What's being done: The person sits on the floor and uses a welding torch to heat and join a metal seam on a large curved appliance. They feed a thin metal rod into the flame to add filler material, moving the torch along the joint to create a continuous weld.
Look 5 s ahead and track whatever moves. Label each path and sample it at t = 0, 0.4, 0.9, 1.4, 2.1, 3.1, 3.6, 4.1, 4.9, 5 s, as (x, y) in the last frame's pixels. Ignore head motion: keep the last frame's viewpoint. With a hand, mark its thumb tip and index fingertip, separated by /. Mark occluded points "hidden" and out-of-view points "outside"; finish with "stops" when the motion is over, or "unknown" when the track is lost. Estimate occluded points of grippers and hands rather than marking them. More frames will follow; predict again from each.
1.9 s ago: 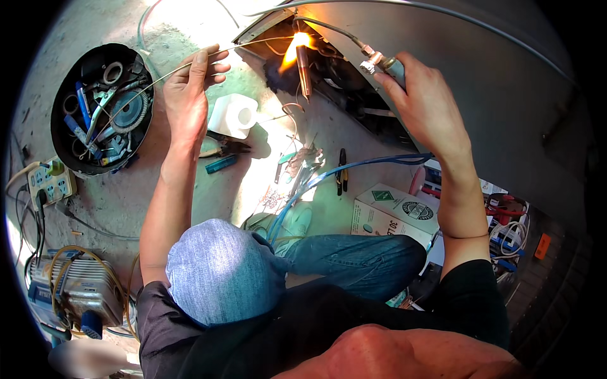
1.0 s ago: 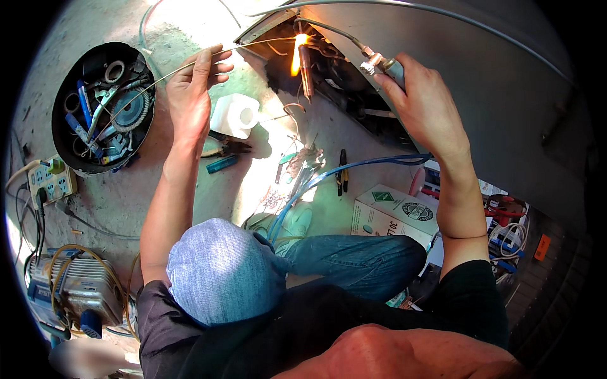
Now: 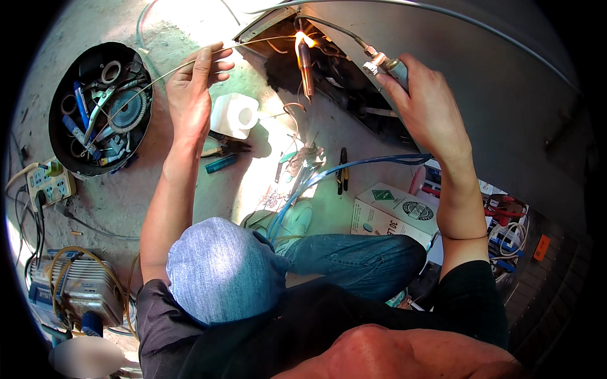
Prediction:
gas welding torch: (380, 60) (384, 60) (382, 63) (436, 96) (419, 131) (398, 141) (383, 132) (317, 89) (321, 81) (328, 79)
thin metal filler rod: hidden (176, 65) (181, 67) (160, 78) (121, 84) (140, 133) (147, 91) (252, 21) (234, 22) (222, 26)
right hand: (383, 77)/(400, 74) (385, 78)/(402, 77) (384, 80)/(400, 79) (426, 111)/(431, 112) (416, 150)/(409, 150) (396, 153)/(393, 149) (381, 144)/(375, 140) (321, 103)/(323, 93) (324, 97)/(326, 85) (331, 92)/(333, 79)

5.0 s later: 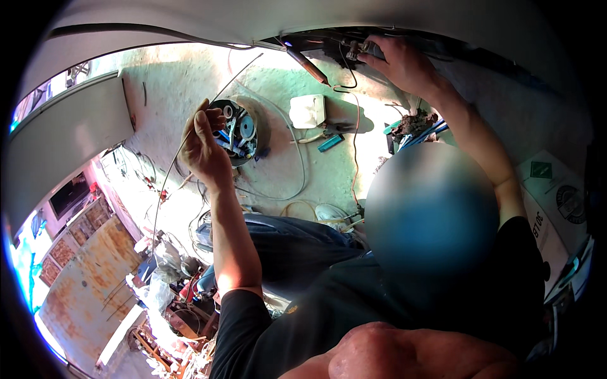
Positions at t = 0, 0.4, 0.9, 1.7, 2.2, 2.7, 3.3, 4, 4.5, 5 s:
gas welding torch: (355, 46) (346, 44) (370, 63) (354, 67) stops
thin metal filler rod: (190, 132) (183, 140) (190, 122) (198, 110) stops
left hand: (198, 114)/(205, 100) (190, 122)/(197, 109) (200, 106)/(207, 94) (210, 92)/(218, 83) (210, 92)/(218, 83) (216, 89)/(222, 82) (216, 89)/(223, 81) (214, 89)/(222, 80) stops
right hand: (362, 58)/(368, 41) (353, 57)/(357, 43) (371, 76)/(372, 66) (356, 76)/(357, 67) stops

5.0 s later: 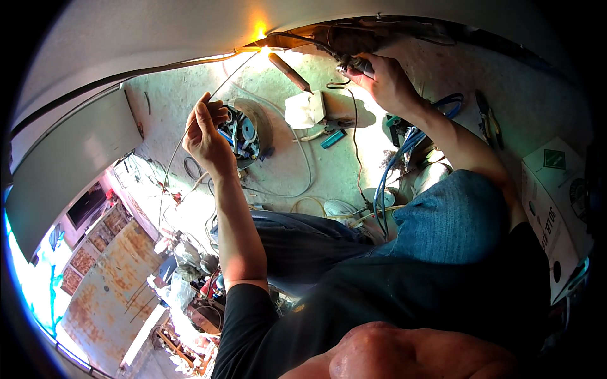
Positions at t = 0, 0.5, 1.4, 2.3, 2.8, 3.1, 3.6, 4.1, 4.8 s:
gas welding torch: (344, 60) (384, 80) (335, 65) stops
thin metal filler rod: (190, 125) (188, 144) (180, 102) (180, 102) (174, 97) (170, 90) stops
left hand: (199, 106)/(208, 95) (193, 128)/(201, 113) (209, 78)/(215, 72) (245, 55)/(254, 47) (242, 54)/(248, 47) (235, 54)/(239, 50) stops
right hand: (349, 73)/(351, 62) (383, 97)/(378, 102) (333, 80)/(342, 90) (333, 81)/(344, 92) (333, 80)/(347, 91) (332, 82)/(333, 90) (333, 83)/(337, 91) stops

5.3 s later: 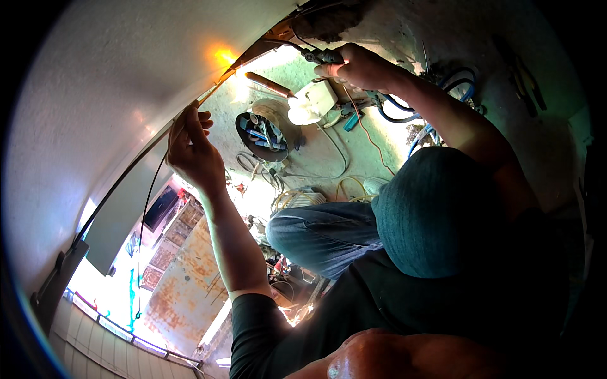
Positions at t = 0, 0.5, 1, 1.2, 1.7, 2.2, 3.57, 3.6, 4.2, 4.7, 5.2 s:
gas welding torch: (314, 55) (313, 55) (314, 57) (315, 56) (316, 55) (320, 54) (170, 140) (173, 138) (191, 101) stops
thin metal filler rod: (165, 155) (167, 157) (170, 157) (169, 156) (168, 158) (175, 168) (264, 121) (265, 121) (268, 119) (266, 117) hidden
left hand: (191, 110)/(199, 101) (189, 116)/(197, 107) (188, 122)/(196, 112) (187, 123)/(195, 113) (184, 124)/(192, 114) (178, 153)/(184, 140) (253, 110)/(257, 97) stops
right hand: (319, 74)/(337, 81) (317, 73)/(338, 79) (319, 76)/(338, 81) (321, 75)/(335, 80) (318, 75)/(336, 78) (326, 74)/(339, 81) (175, 157)/(156, 147) (175, 154)/(156, 144) (190, 113)/(168, 104) (194, 113)/(172, 103) (191, 113)/(176, 105)

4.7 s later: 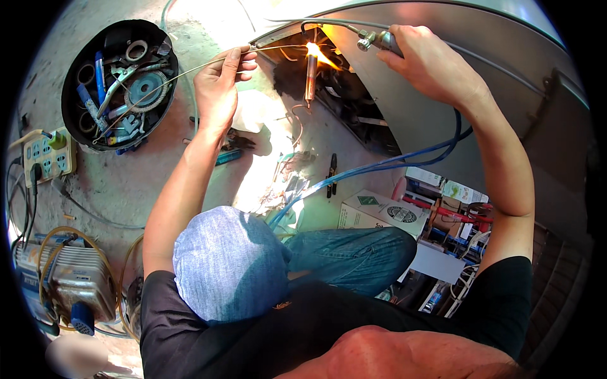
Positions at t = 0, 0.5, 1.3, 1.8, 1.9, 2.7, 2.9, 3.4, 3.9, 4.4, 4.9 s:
gas welding torch: (370, 38) (371, 40) (372, 42) (372, 42) (371, 41) (409, 55) (437, 86) (422, 104) (384, 108) (355, 94) (354, 95)
thin metal filler rod: (193, 69) hidden hidden (196, 63) (196, 63) (191, 65) (189, 66) (192, 62) (208, 36) (221, 40) (222, 39)
right hand: (384, 54)/(404, 49) (387, 54)/(404, 57) (388, 56)/(404, 59) (390, 57)/(404, 60) (389, 57)/(404, 59) (418, 74)/(436, 70) (437, 104)/(454, 108) (418, 116)/(424, 119) (377, 116)/(376, 113) (353, 105)/(353, 99) (353, 105)/(351, 99)

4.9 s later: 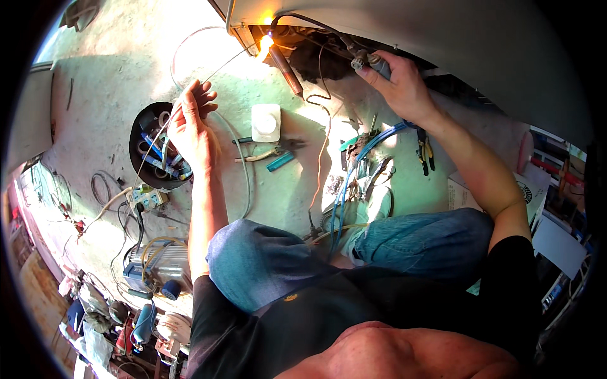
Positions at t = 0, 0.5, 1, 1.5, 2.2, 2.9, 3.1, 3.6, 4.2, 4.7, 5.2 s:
gas welding torch: (360, 56) (361, 56) (358, 57) (356, 57) (357, 57) (357, 56) (358, 56) (365, 54) (448, 111) (428, 118) (416, 125)
thin metal filler rod: (181, 103) (182, 104) (181, 107) (180, 107) (182, 107) (183, 105) (184, 103) (177, 109) (123, 151) (129, 145) hidden
left hand: (184, 96)/(196, 83) (191, 91)/(202, 79) (186, 98)/(197, 86) (187, 95)/(198, 85) (189, 94)/(200, 83) (191, 92)/(202, 81) (191, 90)/(203, 78) (180, 100)/(192, 86) (107, 165)/(120, 139) (129, 139)/(137, 126) unknown
right hand: (361, 70)/(364, 61) (360, 71)/(364, 62) (357, 72)/(365, 61) (356, 73)/(366, 60) (357, 72)/(365, 62) (357, 72)/(367, 59) (359, 72)/(366, 59) (366, 71)/(372, 58) (437, 126)/(437, 117) (419, 128)/(421, 120) (409, 131)/(412, 121)

